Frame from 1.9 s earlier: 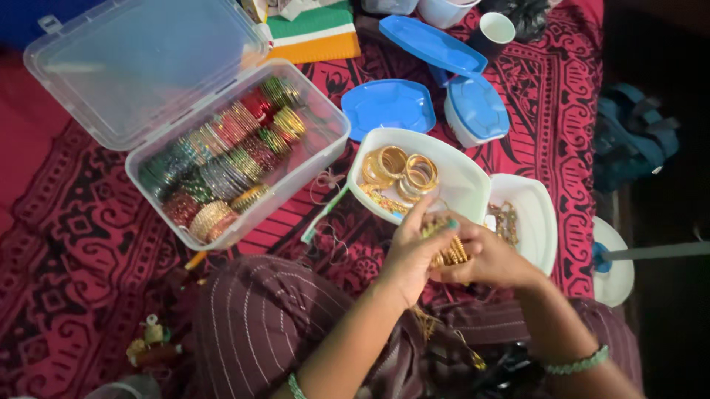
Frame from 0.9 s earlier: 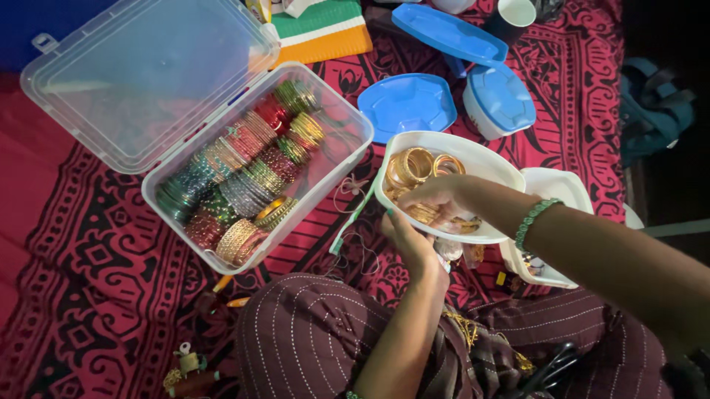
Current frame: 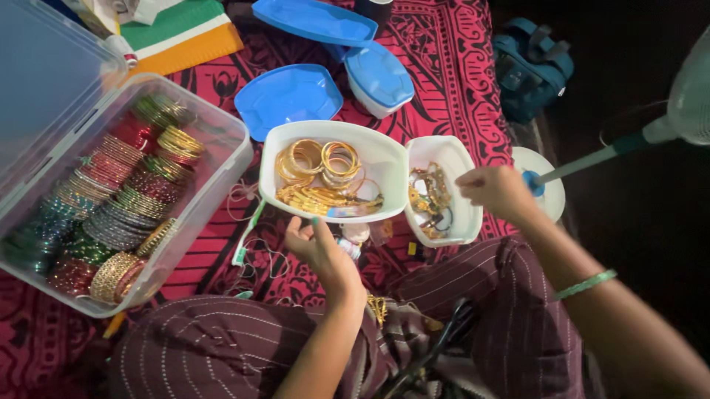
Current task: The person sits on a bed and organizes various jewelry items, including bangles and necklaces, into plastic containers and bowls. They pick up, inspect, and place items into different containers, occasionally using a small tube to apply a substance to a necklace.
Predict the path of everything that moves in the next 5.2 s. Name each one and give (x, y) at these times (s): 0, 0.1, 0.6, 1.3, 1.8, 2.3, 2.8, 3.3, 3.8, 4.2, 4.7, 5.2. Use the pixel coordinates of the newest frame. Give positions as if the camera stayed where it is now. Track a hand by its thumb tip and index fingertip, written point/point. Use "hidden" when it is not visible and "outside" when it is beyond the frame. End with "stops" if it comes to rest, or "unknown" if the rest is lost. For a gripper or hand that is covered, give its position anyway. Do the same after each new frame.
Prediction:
red and green floral necklace: (430, 191) (430, 191) (433, 180) (523, 206) (585, 212) (586, 256) (587, 294) (466, 235) (453, 234) (461, 223) (454, 238) (437, 257)
left hand: (316, 220)/(300, 214) (331, 227)/(328, 216) (353, 228)/(358, 223) (463, 211)/(494, 222) (551, 306)/(573, 275) (512, 297)/(520, 253) (488, 232)/(509, 202) (361, 177)/(377, 152) (368, 205)/(365, 175) (355, 209)/(333, 171) (321, 222)/(325, 191) (303, 241)/(312, 214)
right hand: (462, 194)/(459, 181) (443, 197)/(447, 189) (434, 188)/(441, 181) (531, 221)/(529, 192) (584, 200)/(616, 192) (579, 247)/(578, 192) (624, 287)/(541, 221) (564, 249)/(539, 258) (553, 233)/(547, 238) (579, 227)/(565, 228) (598, 232)/(592, 237) (616, 241)/(604, 247)

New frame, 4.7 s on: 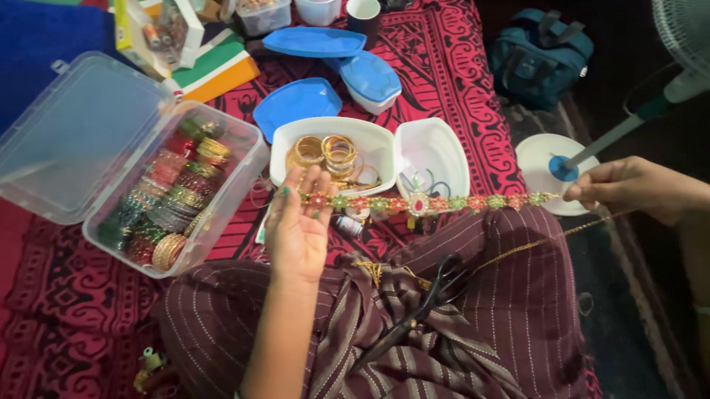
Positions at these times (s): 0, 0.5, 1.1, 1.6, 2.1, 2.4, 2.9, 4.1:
red and green floral necklace: (418, 204) (404, 222) (439, 289) (438, 298) (441, 282) (441, 287) (431, 301) (508, 237)
left hand: (288, 189)/(296, 169) (280, 208)/(291, 190) (329, 284)/(334, 270) (325, 291)/(330, 278) (339, 287)/(349, 269) (369, 285)/(384, 272) (379, 288)/(391, 282) (362, 256)/(385, 242)
right hand: (577, 193)/(576, 200) (598, 200)/(591, 209) (622, 263)/(614, 270) (597, 275)/(589, 277) (536, 256)/(526, 243) (441, 314)/(423, 287) (435, 314)/(431, 298) (541, 223)/(506, 187)

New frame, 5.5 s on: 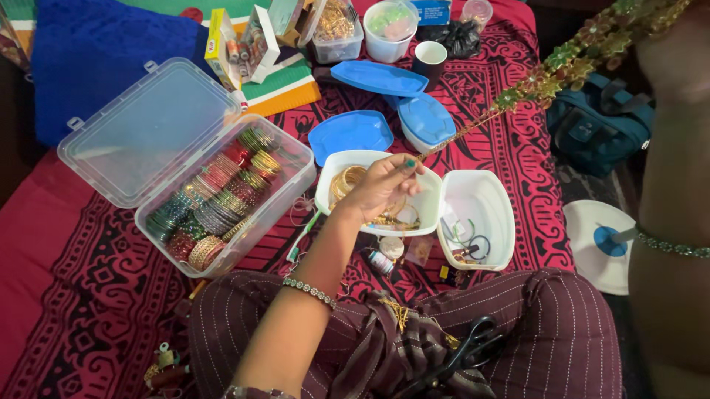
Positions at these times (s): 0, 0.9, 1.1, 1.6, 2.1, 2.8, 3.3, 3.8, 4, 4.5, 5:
red and green floral necklace: (605, 39) (605, 55) (583, 73) (537, 122) (505, 136) (494, 139) (499, 143) (497, 144) (495, 144) (500, 149) (450, 169)
left hand: (411, 164)/(420, 172) (377, 160)/(384, 164) (373, 163)/(380, 167) (370, 174)/(377, 178) (377, 174)/(383, 182) (411, 168)/(420, 176) (413, 172)/(423, 178) (415, 176)/(425, 178) (415, 177)/(425, 180) (415, 195)/(423, 199) (422, 227)/(423, 191)
right hand: outside/(686, 27) (679, 15)/(664, 54) (660, 30)/(648, 66) (587, 95)/(579, 74) (551, 127)/(543, 103) (539, 131)/(530, 108) (540, 131)/(531, 106) (537, 132)/(528, 106) (536, 132)/(527, 106) (539, 133)/(530, 108) (473, 155)/(465, 126)

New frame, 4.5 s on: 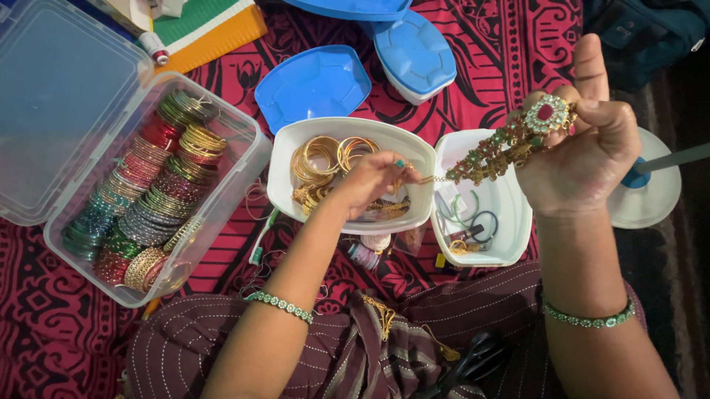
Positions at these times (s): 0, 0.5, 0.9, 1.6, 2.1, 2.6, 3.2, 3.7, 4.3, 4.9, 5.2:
red and green floral necklace: (524, 133) (447, 165) (363, 167) (365, 189) (356, 187) (351, 191) (345, 182) stops
thin green band: (465, 207) hidden hidden hidden hidden hidden hidden (453, 189) (456, 215) (439, 206) (405, 206)
left hand: (399, 167)/(409, 172) (408, 219)/(409, 166) (368, 189)/(375, 156) (349, 187)/(335, 182) (318, 171)/(319, 169) (308, 159)/(308, 161) (428, 252)/(421, 252) (426, 233)/(426, 234) (445, 235)/(451, 226) (438, 223)/(439, 210) (403, 216)/(403, 207)
right hand: (589, 109)/(581, 63) (482, 140)/(471, 89) (394, 174)/(379, 124) (391, 193)/(375, 169) (383, 199)/(387, 187) (383, 195)/(384, 189) (455, 212)/(474, 203) (462, 209)/(466, 202) (463, 241)/(462, 233) (439, 233)/(443, 219) (424, 255)/(413, 239)

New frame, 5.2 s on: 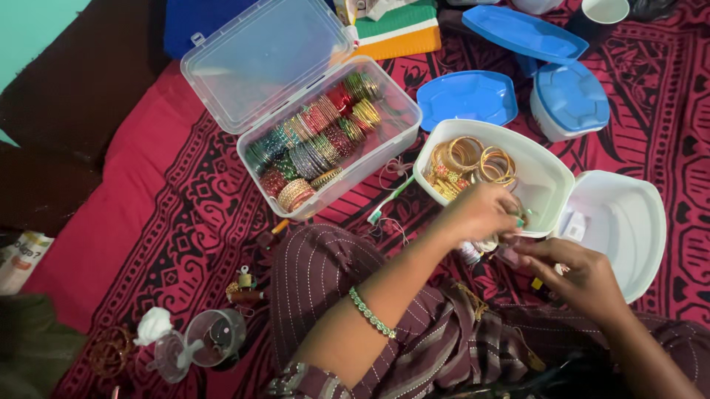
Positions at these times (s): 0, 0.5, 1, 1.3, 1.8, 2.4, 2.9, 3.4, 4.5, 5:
thin green band: (522, 215) (485, 151) hidden hidden hidden hidden hidden hidden hidden hidden
small dark red bottle: hidden hidden hidden hidden (587, 224) (528, 170) hidden hidden (515, 188) (518, 187)
small white and blue packet: (575, 226) (575, 226) (575, 226) (575, 226) (575, 226) (575, 226) (579, 211) outside (654, 163) (654, 163)
left hand: (517, 224)/(517, 217) (483, 172)/(483, 154) (431, 213)/(430, 212) (431, 214)/(429, 211) (505, 216)/(497, 209) (521, 184)/(531, 164) (513, 182)/(515, 186) (508, 184)/(511, 185) (498, 186)/(515, 184) (502, 179)/(514, 179)
right hand: (528, 265)/(522, 247) (521, 261)/(516, 248) (650, 214)/(648, 208) (581, 262)/(580, 249) (612, 222)/(608, 214) (644, 196)/(639, 188) (576, 223)/(579, 189) (687, 167)/outside (621, 232)/(615, 233) (570, 276)/(570, 271)

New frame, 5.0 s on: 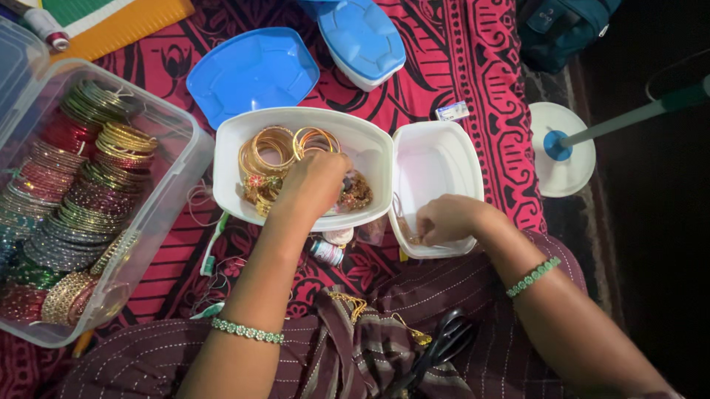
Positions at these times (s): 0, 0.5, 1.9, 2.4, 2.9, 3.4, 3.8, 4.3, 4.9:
thin tangled gold chain: (353, 305) (353, 305) (362, 281) (371, 262) (440, 321) (437, 328) (378, 244) (359, 176) (361, 203)
dark metal hairpins: hidden hidden (460, 174) (468, 246) (478, 324) (458, 328) (470, 301) (479, 273) (352, 280)
left hand: (329, 177)/(342, 172) (338, 166)/(347, 163) (352, 277)/(353, 276) (368, 283)/(369, 270) (429, 365)/(448, 339) (430, 375)/(461, 330) (373, 240)/(387, 222) (370, 143)/(376, 131) (342, 237)/(368, 252)
right hand: (426, 243)/(425, 236) (424, 218)/(425, 213) (439, 194)/(430, 199) (450, 379)/(452, 369) (470, 305)/(435, 308) (464, 343)/(435, 329) (489, 270)/(438, 277) (489, 262)/(463, 232) (429, 201)/(413, 182)

